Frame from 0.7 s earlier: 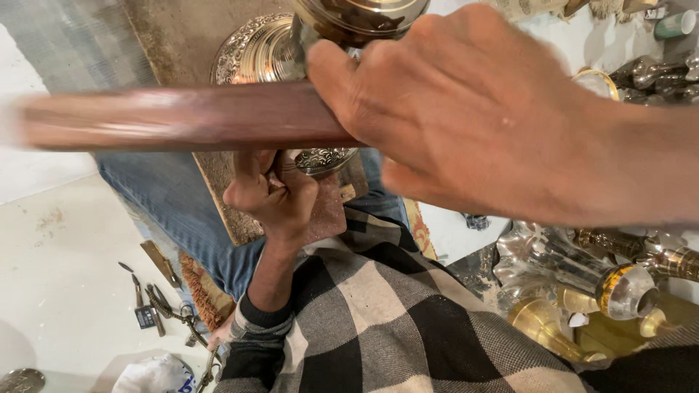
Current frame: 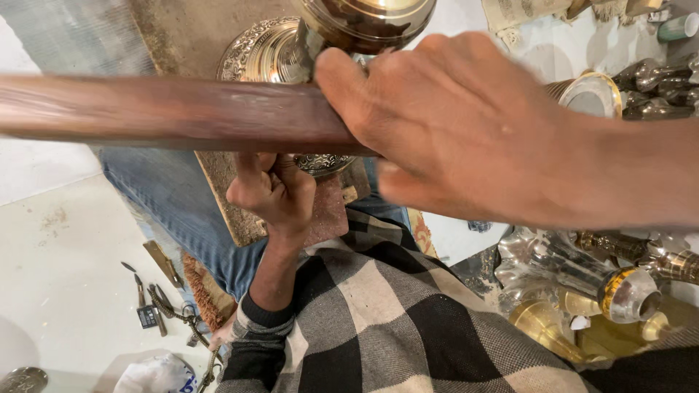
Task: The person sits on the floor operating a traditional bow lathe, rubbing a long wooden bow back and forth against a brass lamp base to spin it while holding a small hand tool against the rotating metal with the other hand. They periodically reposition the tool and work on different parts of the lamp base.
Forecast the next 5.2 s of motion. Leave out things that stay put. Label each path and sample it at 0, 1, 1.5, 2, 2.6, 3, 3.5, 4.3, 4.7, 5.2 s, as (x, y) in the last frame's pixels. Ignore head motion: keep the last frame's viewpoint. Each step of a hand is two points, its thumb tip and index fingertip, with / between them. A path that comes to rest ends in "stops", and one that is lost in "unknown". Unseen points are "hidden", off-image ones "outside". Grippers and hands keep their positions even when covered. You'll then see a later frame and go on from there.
long flat wooden stick: (213, 114) (238, 106) (208, 102) (232, 108) (235, 123) (485, 34) (409, 100) (375, 5) (365, 18) (434, 62)
small metal chisel: (274, 175) (275, 171) (274, 170) (272, 169) (267, 172) (134, 148) (119, 224) (164, 79) (136, 73) (229, 146)
engraved brass lamp base: (306, 60) (306, 60) (306, 60) (306, 60) (306, 60) (306, 60) (306, 60) (271, 95) (278, 82) (280, 106)
left hand: (273, 157)/(238, 116) (279, 159)/(254, 114) (277, 161)/(255, 117) (277, 143)/(269, 120) (272, 135)/(263, 127) (168, 140)/(132, 132) (128, 210)/(88, 217) (184, 40)/(177, 44) (149, 40)/(152, 42) (255, 153)/(240, 130)
right hand: (394, 150)/(330, 65) (413, 125)/(370, 61) (417, 130)/(390, 89) (425, 142)/(397, 86) (383, 137)/(345, 68) (397, 123)/(418, 106) (361, 146)/(365, 115) (340, 102)/(336, 55) (344, 89)/(340, 56) (366, 139)/(371, 127)

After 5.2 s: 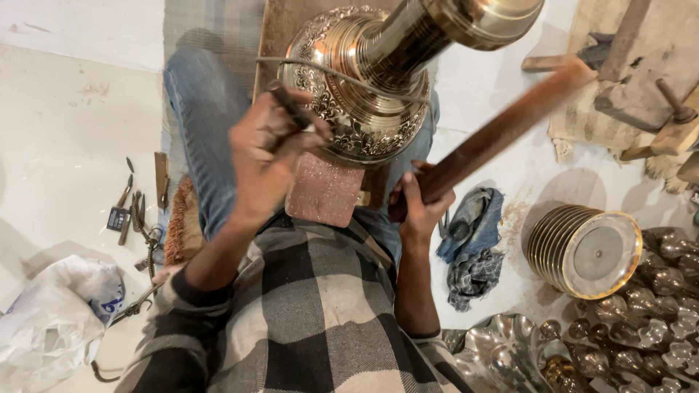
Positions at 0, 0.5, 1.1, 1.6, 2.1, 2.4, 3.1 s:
long flat wooden stick: (497, 136) (441, 149) (286, 129) (321, 153) (309, 146) (274, 160) (313, 151)
small metal chisel: (295, 109) (334, 137) hidden hidden hidden hidden hidden
left hand: (311, 127)/(313, 100) (327, 129)/(341, 117) (323, 149)/(326, 135) (322, 167)/(312, 137) (322, 157)/(323, 141) (325, 167)/(332, 160) (341, 161)/(343, 165)
right hand: (405, 171)/(415, 164) (395, 200)/(401, 195) (439, 184)/(441, 155) (420, 171)/(436, 160) (422, 177)/(436, 161) (416, 192)/(434, 171) (424, 177)/(444, 175)

